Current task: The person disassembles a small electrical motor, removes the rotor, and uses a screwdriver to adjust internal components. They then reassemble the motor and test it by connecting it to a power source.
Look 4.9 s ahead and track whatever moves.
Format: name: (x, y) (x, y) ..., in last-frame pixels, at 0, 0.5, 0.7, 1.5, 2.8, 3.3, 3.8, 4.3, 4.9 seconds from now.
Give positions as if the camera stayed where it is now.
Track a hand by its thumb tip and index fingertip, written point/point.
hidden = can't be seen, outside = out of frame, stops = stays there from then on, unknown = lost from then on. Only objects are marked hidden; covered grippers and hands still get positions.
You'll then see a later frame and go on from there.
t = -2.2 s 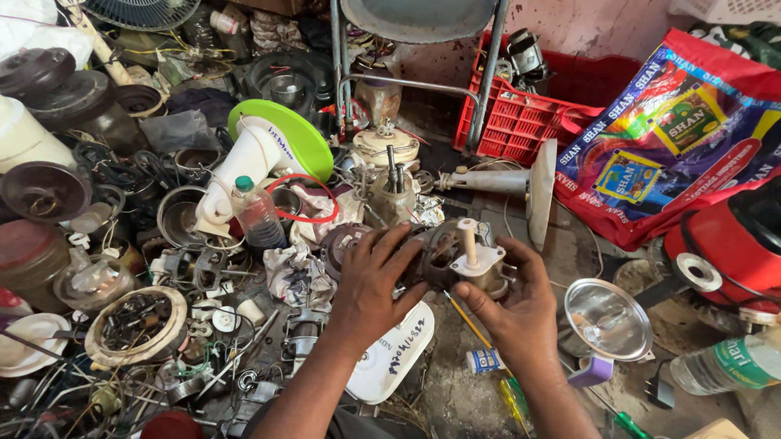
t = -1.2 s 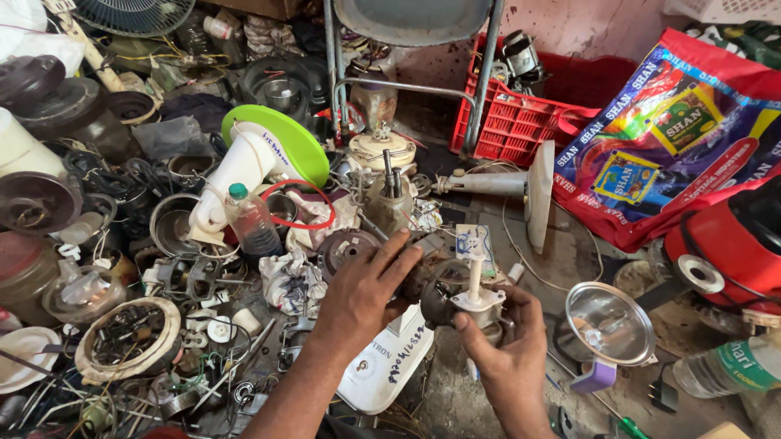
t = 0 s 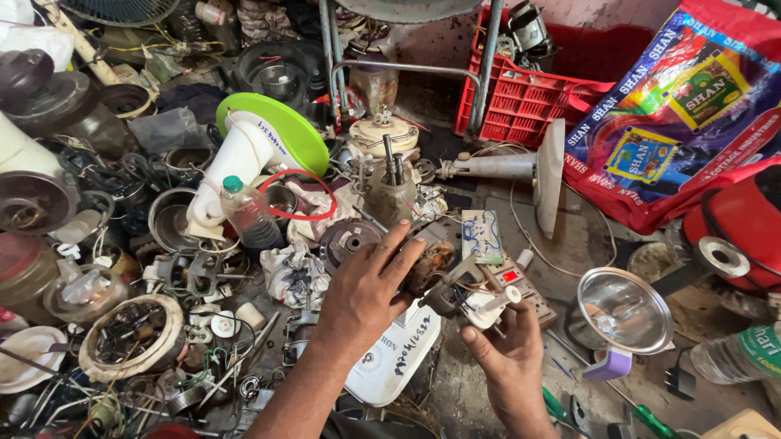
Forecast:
table fan motor with white gearbox and base: (447, 278) (442, 273) (442, 274) (442, 270) (413, 253) (421, 257) (431, 254) (435, 273) (413, 265)
left hand: (406, 305)/(419, 239) (405, 305)/(417, 237) (402, 305)/(417, 241) (399, 291)/(418, 244) (425, 290)/(364, 220) (446, 299)/(387, 219) (453, 322)/(401, 218) (449, 326)/(408, 229) (420, 317)/(384, 232)
right hand: (466, 333)/(495, 297) (465, 329)/(488, 278) (458, 329)/(479, 279) (444, 308)/(464, 253) (430, 298)/(454, 250) (485, 212)/(423, 217) (464, 217)/(431, 226) (451, 342)/(451, 333) (429, 405)/(439, 390)

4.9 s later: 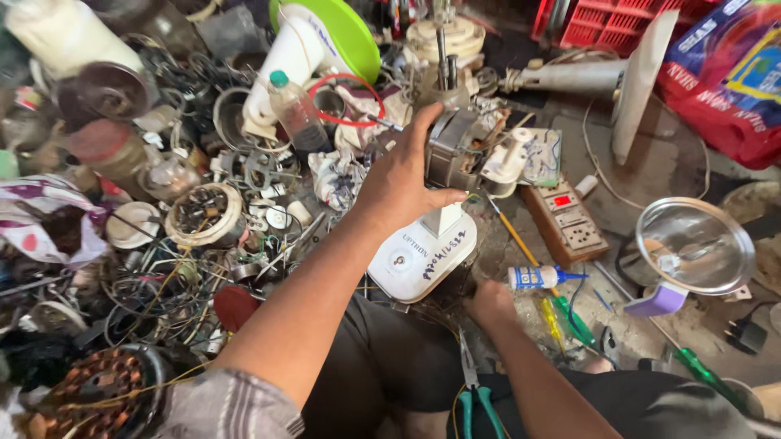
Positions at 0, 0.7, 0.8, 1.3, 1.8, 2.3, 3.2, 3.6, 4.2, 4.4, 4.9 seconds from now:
table fan motor with white gearbox and base: (461, 146) (464, 138) (464, 139) (492, 142) (491, 133) (486, 133) (477, 139) (475, 140) (478, 143) (476, 129) (469, 138)
left hand: (462, 202)/(435, 107) (464, 190)/(430, 92) (465, 186)/(431, 87) (491, 182)/(460, 90) (494, 179)/(456, 93) (493, 175)/(453, 94) (481, 187)/(461, 91) (479, 190)/(461, 92) (477, 191)/(454, 94) (483, 162)/(443, 87) (469, 155)/(465, 135)
right hand: (465, 302)/(477, 292) (458, 288)/(458, 286) (472, 273)/(473, 270) (574, 237)/(571, 231) (544, 160)/(551, 160) (532, 158)/(534, 156) (498, 183)/(498, 148) (499, 174)/(499, 146) (545, 190)/(557, 179) (602, 237)/(601, 236) (513, 237)/(514, 232)

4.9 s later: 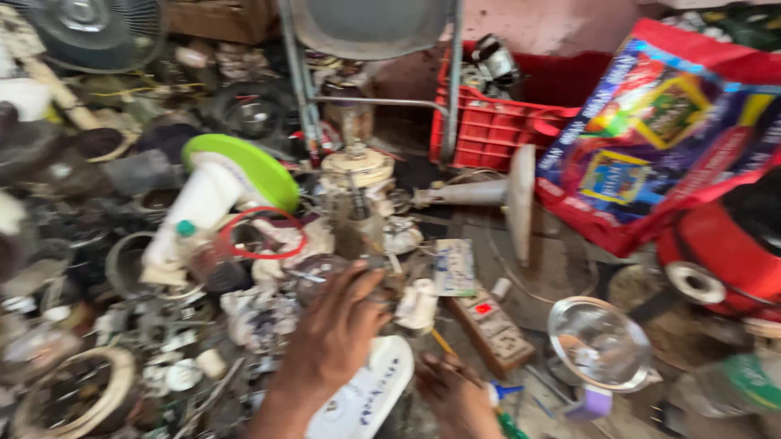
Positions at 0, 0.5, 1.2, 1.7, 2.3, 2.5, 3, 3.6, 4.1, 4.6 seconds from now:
white glue bottle with blue nozzle: (495, 393) (495, 393) (495, 393) (495, 393) (495, 393) (495, 393) (495, 393) (495, 393) (495, 393) (467, 386)
left hand: (384, 315)/(376, 299) (372, 318)/(372, 292) (383, 256)/(376, 257) (387, 270)/(392, 284) (387, 263)/(390, 280) (388, 251)/(392, 269) stops
right hand: (447, 365)/(447, 358) (697, 159)/(708, 151) (536, 296)/(532, 294) (412, 326)/(407, 328) (400, 334)/(398, 338) (388, 332)/(399, 331) (405, 346)/(413, 323) (415, 328)/(414, 315) (405, 334)/(407, 315) (475, 408)/(470, 376)

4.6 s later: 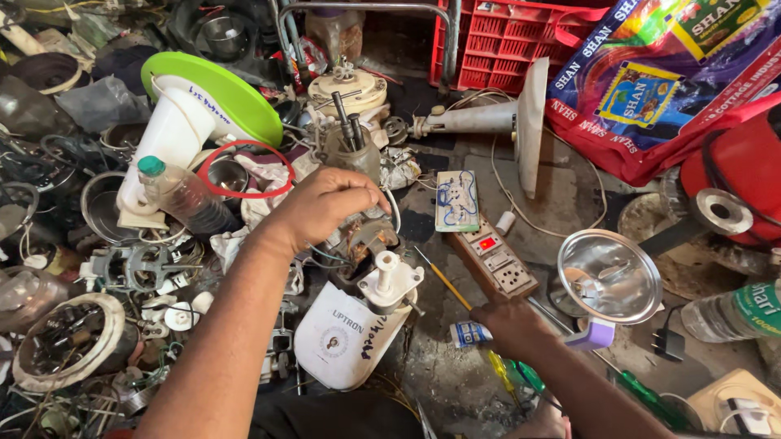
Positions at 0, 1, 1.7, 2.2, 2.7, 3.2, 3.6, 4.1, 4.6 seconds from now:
table fan motor with white gearbox and base: (370, 245) (353, 255) (318, 271) (319, 276) (323, 279) (348, 251) (356, 209) (374, 206) (382, 252)
small yellow-handled screwdriver: (500, 371) hidden (383, 363) (381, 367) (385, 367) hidden hidden hidden (451, 342)
white glue bottle with blue nozzle: (473, 333) (507, 320) stops
left hand: (374, 200)/(385, 212) (378, 214)/(387, 229) (354, 224)/(358, 229) (356, 228)/(361, 232) (362, 232)/(366, 236) (385, 200)/(386, 206) (396, 171)/(391, 176) (421, 187)/(396, 188) (414, 228)/(406, 229)
right hand: (481, 353)/(477, 321) (490, 359)/(489, 341) (388, 374)/(381, 341) (380, 374)/(376, 334) (389, 365)/(377, 342) (490, 274)/(471, 285) outside/(760, 161) outside (439, 294)/(432, 309)

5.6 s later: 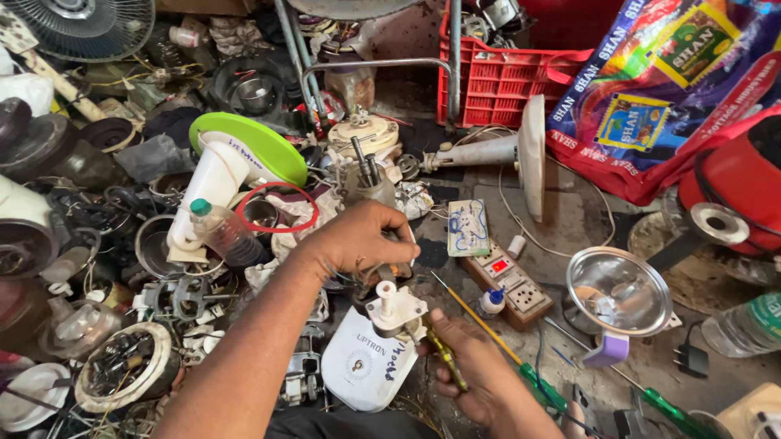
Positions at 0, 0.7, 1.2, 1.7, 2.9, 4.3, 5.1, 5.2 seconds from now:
small yellow-handled screwdriver: (443, 354) (445, 357) (448, 359) (456, 361) (452, 330) (428, 323) (439, 319) (435, 314)
left hand: (413, 255)/(404, 253) (412, 261)/(400, 257) (411, 262)/(398, 255) (414, 264)/(400, 255) (416, 239)/(397, 239) (412, 241)/(396, 240) (403, 219)/(398, 238) (396, 211)/(399, 236)
right hand: (434, 318)/(433, 331) (437, 325)/(434, 335) (437, 321)/(435, 333) (444, 320)/(439, 332) (451, 346)/(449, 319) (429, 337)/(426, 315) (432, 322)/(445, 306) (431, 323)/(452, 300)

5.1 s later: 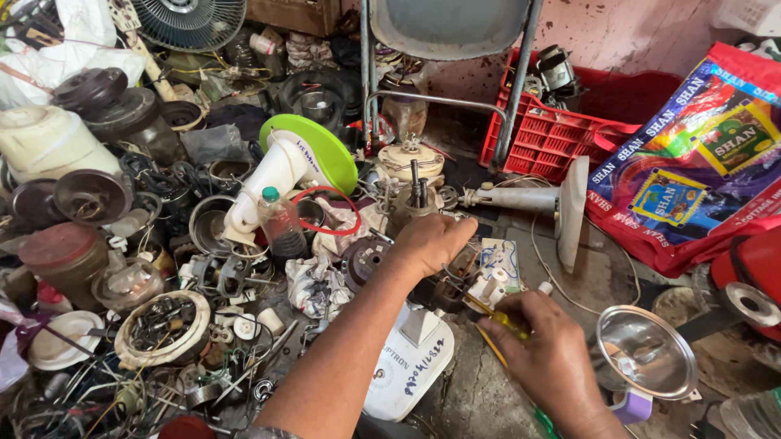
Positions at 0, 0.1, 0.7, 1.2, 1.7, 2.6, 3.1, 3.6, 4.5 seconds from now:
small yellow-handled screwdriver: (498, 318) (494, 314) (485, 319) (481, 308) (480, 311) (491, 324) stops
left hand: (471, 226)/(459, 244) (465, 217)/(460, 242) (454, 219)/(462, 246) stops
right hand: (491, 319)/(504, 307) (490, 320)/(511, 304) (484, 328)/(489, 308) (489, 320)/(508, 312) (484, 326)/(500, 311) (479, 332)/(504, 319) (484, 324)/(499, 313) stops

